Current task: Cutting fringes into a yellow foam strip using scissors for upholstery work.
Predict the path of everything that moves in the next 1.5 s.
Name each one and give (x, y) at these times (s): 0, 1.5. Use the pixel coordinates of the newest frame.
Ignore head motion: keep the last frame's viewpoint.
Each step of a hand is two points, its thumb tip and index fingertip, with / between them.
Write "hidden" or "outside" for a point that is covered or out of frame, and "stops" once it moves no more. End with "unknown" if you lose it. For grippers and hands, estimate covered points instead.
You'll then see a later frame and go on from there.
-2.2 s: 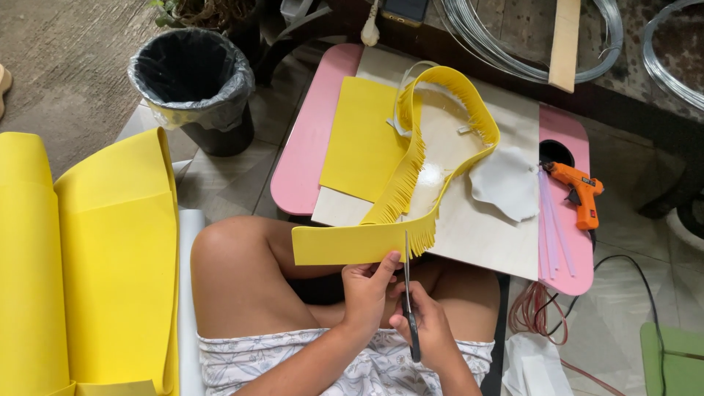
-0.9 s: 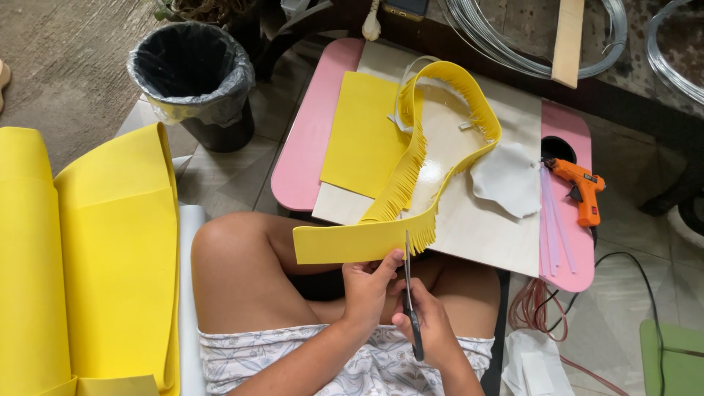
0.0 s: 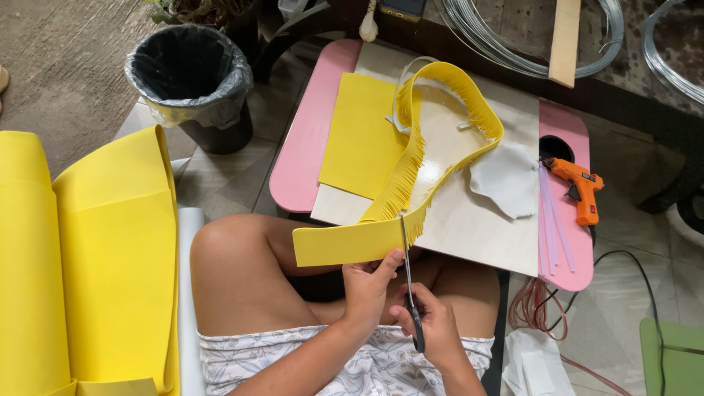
left hand: (399, 254)/(396, 253) (388, 244)/(393, 247)
right hand: (388, 310)/(397, 297) (394, 305)/(412, 288)

